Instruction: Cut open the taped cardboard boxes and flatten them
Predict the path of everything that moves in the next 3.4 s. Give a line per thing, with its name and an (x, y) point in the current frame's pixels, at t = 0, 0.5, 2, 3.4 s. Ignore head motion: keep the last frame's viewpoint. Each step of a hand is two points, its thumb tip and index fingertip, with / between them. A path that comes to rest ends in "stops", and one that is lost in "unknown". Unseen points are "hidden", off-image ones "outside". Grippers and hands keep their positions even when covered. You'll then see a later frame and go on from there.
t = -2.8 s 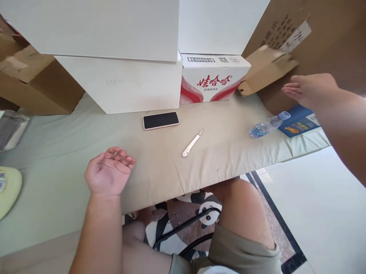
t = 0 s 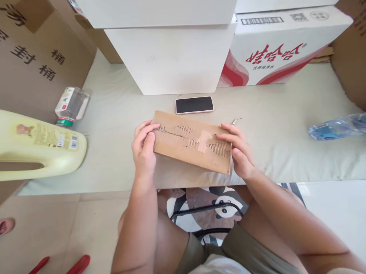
small brown cardboard box: (192, 142) (165, 113) (181, 130) (182, 128)
white utility knife: (234, 123) (234, 123) (269, 127) (219, 175)
left hand: (152, 132)/(157, 127) (143, 130)/(150, 134) (165, 137)/(162, 123) (167, 139)/(165, 124)
right hand: (233, 149)/(217, 137) (206, 160)/(197, 134) (242, 132)/(242, 119) (209, 167)/(206, 169)

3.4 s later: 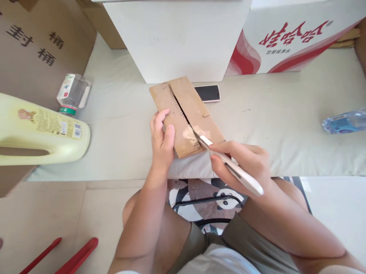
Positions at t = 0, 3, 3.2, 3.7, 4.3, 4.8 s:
small brown cardboard box: (186, 116) (174, 125) (166, 113) outside (346, 29) (346, 29)
white utility knife: (228, 162) (239, 125) stops
left hand: (171, 126)/(168, 112) (135, 112)/(145, 115) (122, 114)/(134, 117) (133, 122)/(137, 120) (141, 114)/(146, 116) (105, 129)/(112, 130)
right hand: (215, 154)/(213, 157) (241, 113)/(237, 117) (237, 116)/(234, 120) outside outside (180, 100)/(178, 95)

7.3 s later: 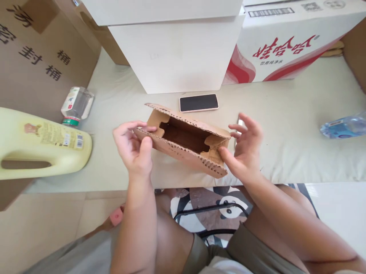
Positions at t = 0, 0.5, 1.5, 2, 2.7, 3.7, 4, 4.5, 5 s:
white utility knife: (240, 123) (240, 123) (240, 123) (239, 134) (268, 108) (256, 183) (258, 182) (254, 185) (295, 141)
left hand: (148, 133)/(136, 130) (144, 132)/(147, 122) (157, 132)/(149, 115) (161, 136)/(154, 119) (163, 134)/(154, 119) (163, 136)/(156, 119) (163, 135)/(156, 119) (162, 136)/(155, 119) (156, 134)/(148, 119)
right hand: (219, 148)/(236, 121) (229, 142)/(223, 125) (213, 156)/(203, 142) (234, 130)/(232, 128) (268, 142)/(264, 132) (253, 181)/(228, 175) (251, 178)/(229, 176) (234, 175)/(224, 178) (305, 142)/(275, 137)

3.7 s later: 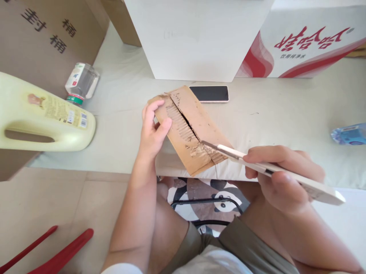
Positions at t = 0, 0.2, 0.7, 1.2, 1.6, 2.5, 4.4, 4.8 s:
small brown cardboard box: (190, 129) (191, 130) (190, 130) (188, 132) (169, 126) (202, 115) hidden outside
white utility knife: (274, 172) (276, 172) (269, 175) (319, 135) (248, 124) hidden (236, 130) (236, 130)
left hand: (171, 121)/(164, 104) (171, 120)/(164, 103) (169, 121)/(163, 103) (164, 118)/(156, 102) (145, 115)/(136, 107) (174, 124)/(171, 119) (135, 111)/(148, 115) (139, 109)/(151, 112)
right hand: (269, 170)/(240, 164) (266, 168)/(240, 165) (245, 165)/(233, 167) (330, 136)/(292, 131) (232, 140)/(237, 127) (229, 142)/(225, 132) unknown

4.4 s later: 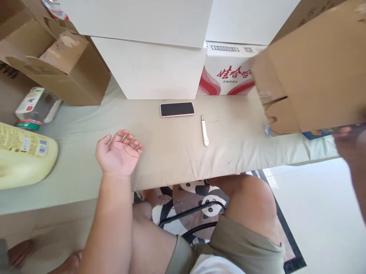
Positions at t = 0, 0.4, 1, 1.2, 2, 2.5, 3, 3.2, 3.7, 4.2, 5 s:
small brown cardboard box: hidden (289, 55) (267, 78) stops
small brown cardboard box: (67, 75) (67, 75) (67, 75) (67, 75) (139, 138) (168, 149) (179, 146) (180, 144) (164, 124) (177, 126) (165, 154)
left hand: (110, 132)/(123, 134) (113, 130)/(126, 131) (81, 143)/(89, 146) (65, 146)/(72, 150) (36, 154)/(53, 151) (84, 132)/(125, 121) (146, 131)/(140, 122) (147, 132)/(151, 127) (118, 129)/(122, 129) (163, 146)/(167, 159) (139, 136)/(129, 122)

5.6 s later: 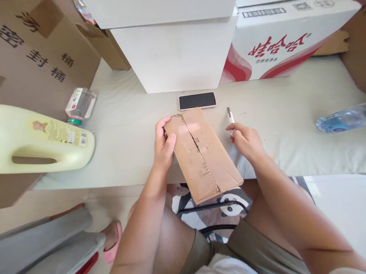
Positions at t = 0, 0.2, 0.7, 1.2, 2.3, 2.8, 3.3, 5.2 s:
small brown cardboard box: (203, 155) (203, 155) (203, 156) (201, 157) (200, 155) (199, 155) (190, 140) (192, 141)
white utility knife: (232, 122) (246, 110) (225, 148) (217, 154) (218, 155) (267, 122) (243, 114) (243, 114)
left hand: (173, 134)/(169, 119) (174, 134)/(170, 119) (176, 134)/(172, 119) (176, 135)/(172, 119) (176, 134)/(173, 119) (169, 131)/(166, 118) (160, 129)/(160, 127) (158, 128)/(151, 128)
right hand: (233, 132)/(224, 131) (241, 130)/(241, 127) (236, 157)/(224, 158) (226, 164)/(216, 163) (225, 165)/(211, 157) (264, 140)/(256, 132) (225, 145)/(221, 142) (247, 126)/(235, 126)

